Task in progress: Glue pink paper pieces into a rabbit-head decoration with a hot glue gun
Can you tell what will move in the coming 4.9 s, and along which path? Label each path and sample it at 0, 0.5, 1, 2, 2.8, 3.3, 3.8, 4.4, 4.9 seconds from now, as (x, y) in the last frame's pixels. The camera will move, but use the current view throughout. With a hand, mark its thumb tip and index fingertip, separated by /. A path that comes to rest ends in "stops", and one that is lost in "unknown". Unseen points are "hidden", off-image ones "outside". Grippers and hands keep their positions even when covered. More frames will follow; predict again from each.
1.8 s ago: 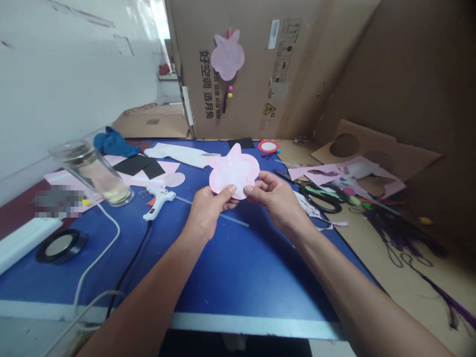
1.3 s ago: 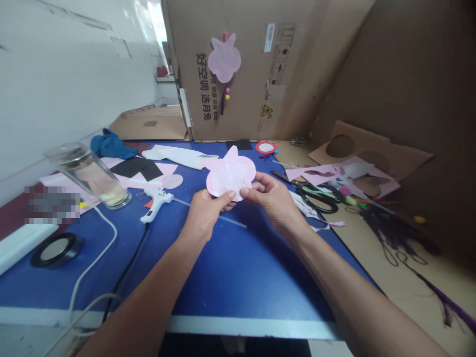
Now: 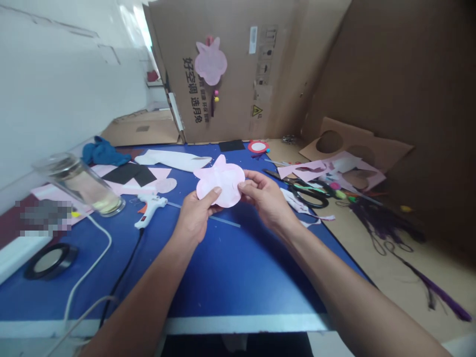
pink paper rabbit-head cutout: (222, 183) (217, 184) (214, 186) (214, 184) (219, 184) (224, 211) (227, 221) (234, 224) (227, 235)
left hand: (226, 186)/(221, 184) (210, 186)/(213, 186) (211, 187)/(215, 185) (214, 184)/(216, 185) (221, 183)/(220, 188) (211, 183)/(211, 182) (220, 199)/(218, 191) (212, 209)/(220, 202) (180, 268)/(188, 258)
right hand: (236, 185)/(238, 175) (231, 189)/(237, 167) (219, 203)/(223, 179) (227, 195)/(233, 172) (236, 188)/(241, 170) (238, 197)/(232, 176) (231, 212)/(223, 190) (233, 217)/(225, 192) (227, 224)/(224, 203)

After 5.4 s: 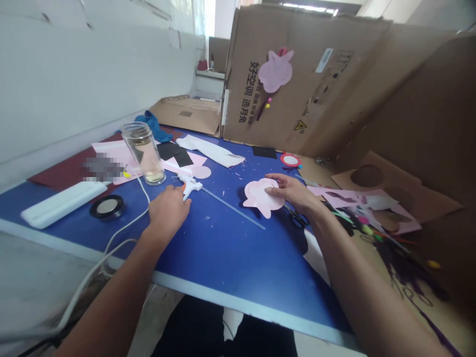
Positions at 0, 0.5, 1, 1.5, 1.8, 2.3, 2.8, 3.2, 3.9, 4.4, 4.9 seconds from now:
pink paper rabbit-head cutout: (265, 195) (261, 197) (237, 212) (237, 212) (237, 212) (239, 213) (239, 212) (241, 214) (243, 217) (241, 217) (246, 204)
white hot glue gun: (190, 183) (195, 177) (224, 184) (279, 196) (284, 200) (280, 201) (280, 202) (278, 203) (275, 204) (270, 207) (280, 201)
left hand: (188, 199)/(184, 198) (189, 193)/(187, 197) (220, 203)/(218, 206) (275, 225)/(276, 223) (222, 210)/(228, 202) (226, 207)/(227, 203) (224, 201)/(224, 199) (221, 203)/(222, 207) (226, 206)/(227, 209) (230, 202)/(229, 199) (237, 198)/(229, 200)
right hand: (263, 192)/(263, 177) (260, 194)/(258, 180) (254, 198)/(254, 186) unknown

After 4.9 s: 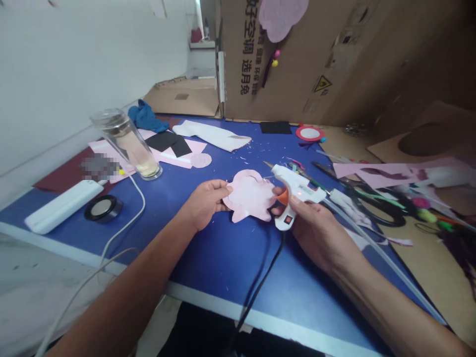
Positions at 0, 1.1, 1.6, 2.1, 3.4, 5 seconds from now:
pink paper rabbit-head cutout: (250, 195) (249, 207) (250, 210) (253, 207) (252, 206) (236, 210)
white hot glue gun: (295, 188) (293, 192) (292, 192) (295, 190) (296, 190) (277, 208)
left hand: (239, 188)/(231, 191) (242, 185)/(233, 194) (245, 188)/(237, 196) (243, 195)/(239, 194) (244, 199)/(237, 198) (232, 189)/(227, 192)
right hand: (287, 195)/(275, 194) (287, 198)/(273, 196) (287, 197)/(272, 195) (291, 195)/(276, 195) (290, 196)/(276, 194) (266, 219)/(269, 236)

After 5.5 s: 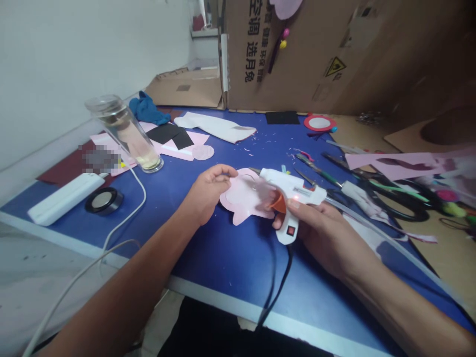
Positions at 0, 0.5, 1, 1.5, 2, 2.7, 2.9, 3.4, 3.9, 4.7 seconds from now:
pink paper rabbit-head cutout: (245, 195) (253, 208) (255, 216) (255, 217) (258, 219) (258, 220) stops
white hot glue gun: (292, 191) (297, 180) (299, 176) stops
left hand: (235, 187)/(237, 177) (251, 196)/(255, 190) (258, 200)/(263, 193) (256, 205)/(265, 193) (258, 212)/(266, 196) (256, 209)/(259, 197) (254, 209)/(259, 196) (255, 202)/(255, 197) stops
right hand: (283, 198)/(273, 208) (298, 185)/(277, 192) (301, 184)/(280, 184) (302, 182)/(280, 184) (301, 181)/(280, 181) (301, 185)/(280, 183) stops

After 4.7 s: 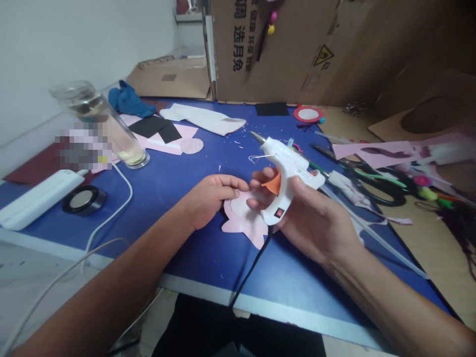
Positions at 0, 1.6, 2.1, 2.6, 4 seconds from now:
pink paper rabbit-head cutout: (245, 215) (245, 198) stops
white hot glue gun: (288, 166) hidden (280, 188) (273, 193) (274, 191)
left hand: (243, 196)/(247, 191) (238, 191)/(235, 182) (232, 186)/(232, 179) (235, 188)/(236, 180) (235, 189)/(236, 180)

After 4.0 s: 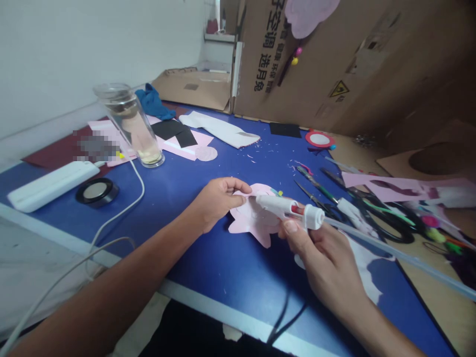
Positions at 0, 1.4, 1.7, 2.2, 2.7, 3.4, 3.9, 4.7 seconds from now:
pink paper rabbit-head cutout: (254, 213) (251, 209) (248, 209) (247, 210) (248, 211) (247, 209) (249, 212) (245, 221)
white hot glue gun: (291, 211) (307, 206) (309, 206) (317, 205) (318, 206) (326, 204) stops
left hand: (247, 202)/(249, 193) (246, 194)/(244, 193) (244, 195)/(240, 192) (241, 196)/(240, 187) (244, 198)/(245, 187) (247, 193)/(240, 193) (246, 202)/(243, 189) (244, 210)/(244, 190)
right hand: (283, 217)/(284, 243) (299, 214)/(289, 234) (302, 212)/(291, 235) (307, 209)/(294, 232) (309, 210)/(295, 231) (316, 210)/(300, 232) (319, 208)/(302, 232) (322, 206)/(308, 237)

